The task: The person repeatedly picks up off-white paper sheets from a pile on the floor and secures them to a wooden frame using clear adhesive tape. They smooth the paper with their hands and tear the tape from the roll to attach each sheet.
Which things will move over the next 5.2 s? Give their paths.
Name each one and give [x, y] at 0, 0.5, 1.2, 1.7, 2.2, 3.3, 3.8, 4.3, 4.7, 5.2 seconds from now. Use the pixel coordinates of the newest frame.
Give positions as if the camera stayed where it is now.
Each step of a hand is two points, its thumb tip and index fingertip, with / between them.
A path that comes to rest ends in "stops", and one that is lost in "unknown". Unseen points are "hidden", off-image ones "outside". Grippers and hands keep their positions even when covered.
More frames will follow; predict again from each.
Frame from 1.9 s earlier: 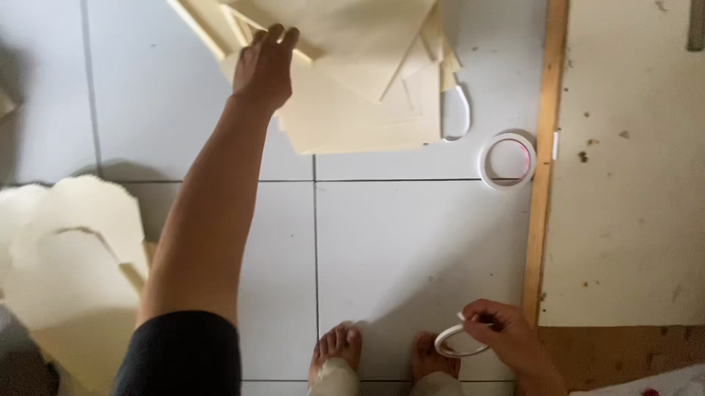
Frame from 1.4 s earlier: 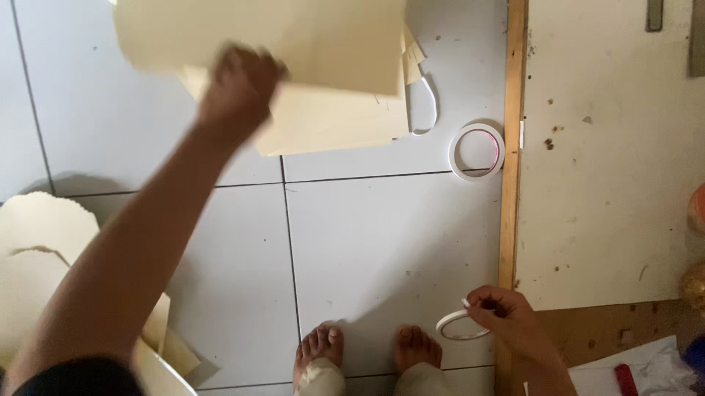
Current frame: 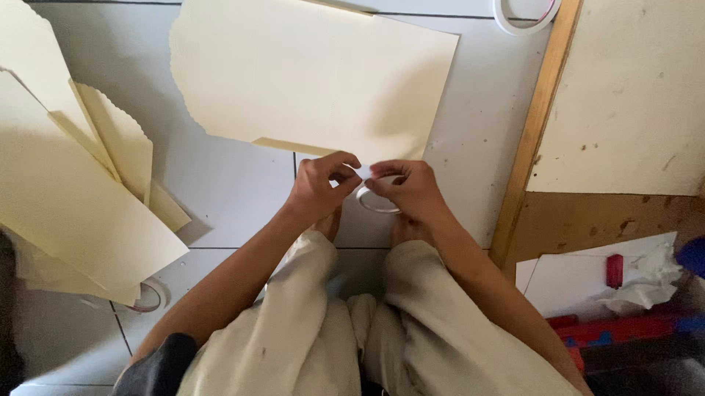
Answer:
thin white tape roll: [381, 197] [377, 189] [373, 188] [371, 189] [371, 189] [426, 194] stops
left hand: [355, 182]/[358, 168] [333, 149]/[331, 133] [335, 153]/[329, 139] [336, 154]/[331, 139] [336, 153]/[331, 140] [342, 156]/[330, 136] [343, 156]/[328, 135] [342, 156]/[328, 135] [354, 157]/[347, 141] [388, 163]/[387, 144]
right hand: [371, 183]/[374, 173] [360, 165]/[361, 165] [354, 159]/[358, 159] [351, 160]/[355, 160] [351, 160]/[356, 162] [407, 164]/[411, 165] [406, 166]/[409, 169] [406, 165]/[409, 170] [407, 165]/[408, 168] [405, 163]/[412, 163]

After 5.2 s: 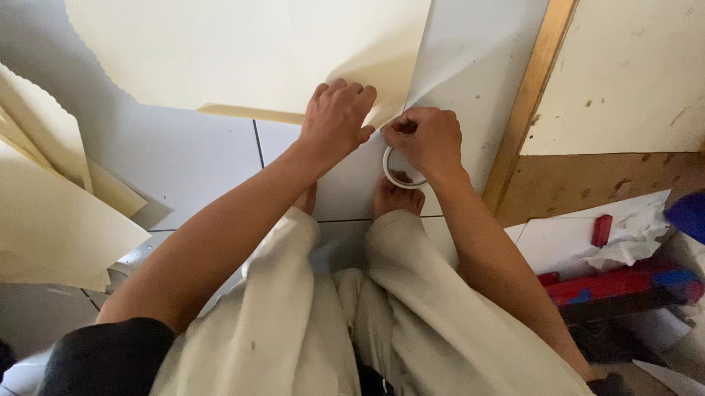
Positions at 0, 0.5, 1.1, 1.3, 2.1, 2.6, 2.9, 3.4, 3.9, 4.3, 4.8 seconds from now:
thin white tape roll: [407, 165] [425, 164] [427, 162] [428, 163] [437, 157] [385, 141] [385, 126] [389, 44] stops
left hand: [367, 128]/[365, 106] [367, 135]/[379, 122] [390, 129]/[381, 118] [394, 128]/[381, 119] [356, 115]/[347, 36] [371, 133]/[376, 128] [362, 105]/[364, 100] outside [320, 9]/outside [310, 0]/outside [317, 14]/outside
right hand: [386, 129]/[394, 128] [413, 132]/[419, 132] [416, 130]/[422, 133] [417, 131]/[420, 133] [432, 151]/[433, 146] [378, 135]/[380, 129] [373, 108]/[380, 103] [367, 3]/[372, 17] outside/[364, 8] stops

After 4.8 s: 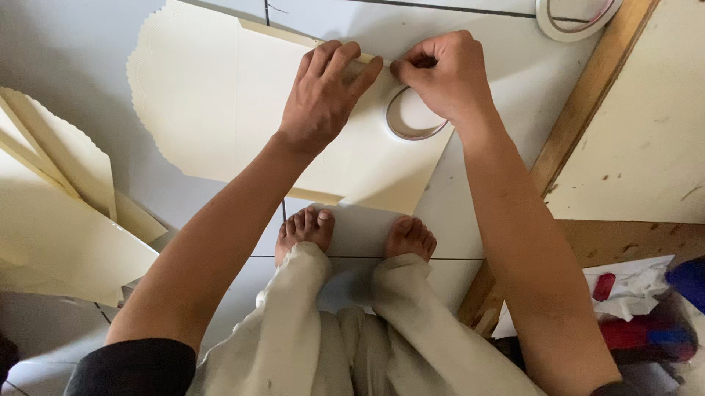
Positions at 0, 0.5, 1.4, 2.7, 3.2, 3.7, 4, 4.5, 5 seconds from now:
thin white tape roll: [418, 113] [420, 114] [484, 134] [483, 134] [510, 142] [512, 141] [509, 145] [483, 197] [482, 215]
cream scalloped paper sheet: [273, 108] [273, 108] [273, 108] [273, 108] [273, 108] [273, 108] [273, 108] [273, 108] [289, 135]
left hand: [353, 78]/[380, 60] [343, 75]/[382, 59] [356, 68]/[382, 59] [445, 130]/[466, 84] [436, 135]/[474, 85] [437, 125]/[475, 89] [441, 119]/[477, 89] [441, 111]/[471, 84] [326, 103]/[317, 60]
right hand: [398, 69]/[400, 77] [405, 70]/[431, 94] [473, 92]/[472, 98] [477, 91]/[480, 94] [504, 101]/[504, 101] [506, 101]/[505, 104] [500, 111]/[500, 112] [473, 175]/[480, 178] [477, 190]/[481, 196]

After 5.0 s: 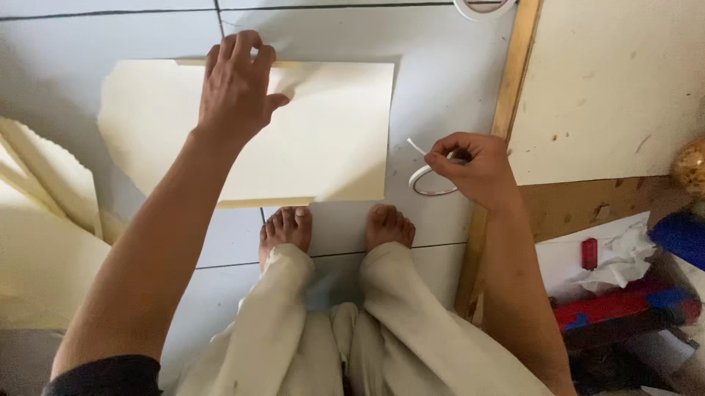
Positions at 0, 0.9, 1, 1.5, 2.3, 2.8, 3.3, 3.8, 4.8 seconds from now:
thin white tape roll: [437, 179] [447, 173] [445, 175] [437, 178] [421, 185] [402, 194] [372, 192] [372, 195] [368, 197]
cream scalloped paper sheet: [251, 132] outside outside [39, 255] stops
cream scalloped paper sheet: hidden outside outside outside outside [265, 101] [255, 85] [262, 83] [261, 89]
left hand: [283, 102]/[267, 60] [298, 217]/[296, 209] [303, 219]/[297, 209] [296, 210]/[289, 206] [292, 139]/[292, 139] [257, 136]/[256, 100] [308, 153]/[312, 113] [312, 160]/[331, 132] [318, 163]/[323, 160]
right hand: [428, 157]/[432, 161] [458, 142]/[457, 142] [457, 145]/[455, 146] [445, 151]/[443, 152] [433, 154]/[431, 159] [390, 169]/[391, 169] [348, 170]/[353, 166] stops

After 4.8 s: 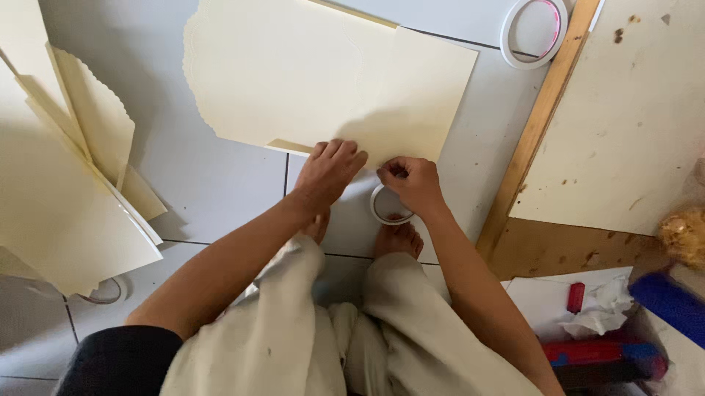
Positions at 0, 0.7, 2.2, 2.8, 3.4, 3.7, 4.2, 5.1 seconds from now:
thin white tape roll: [393, 202] [394, 202] [393, 204] [394, 202] [440, 206] [440, 207] [441, 208] [445, 207]
left hand: [349, 164]/[356, 162] [356, 159]/[363, 165] [363, 166]/[359, 164] [363, 165]/[359, 161] [365, 164]/[360, 162] [364, 163]/[359, 163] [365, 164]/[360, 160] [387, 170]/[387, 162]
right hand: [382, 170]/[383, 175] [382, 170]/[385, 175] [381, 171]/[386, 174] [382, 169]/[386, 173] [427, 180]/[428, 180] [426, 177]/[429, 181] [425, 177]/[430, 180] [422, 180]/[435, 185]

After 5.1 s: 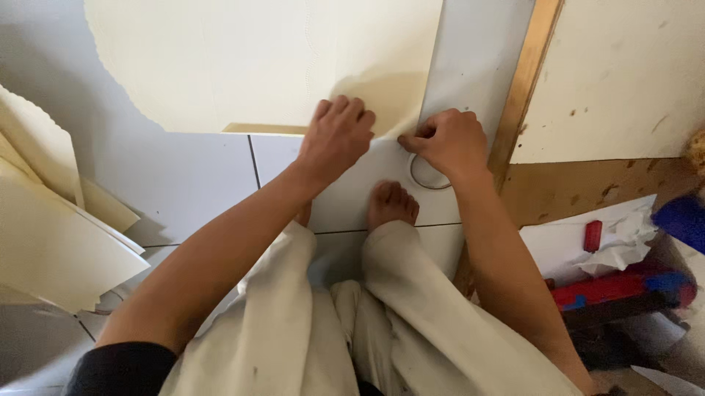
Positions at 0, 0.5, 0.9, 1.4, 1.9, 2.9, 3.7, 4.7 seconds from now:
thin white tape roll: [433, 168] [433, 167] [442, 166] [440, 166] [433, 176] [394, 138] [394, 49] [392, 48]
left hand: [364, 135]/[362, 126] [392, 133]/[391, 126] [402, 134]/[396, 129] [407, 136]/[395, 127] [387, 123]/[382, 103] [344, 86]/[341, 56] [348, 85]/outside [345, 92]/outside
right hand: [402, 142]/[419, 144] [416, 136]/[427, 143] [428, 135]/[433, 137] [427, 139]/[431, 143] [420, 166]/[420, 158] [389, 108]/[395, 109] [368, 1]/[371, 5] [367, 0]/[374, 6]

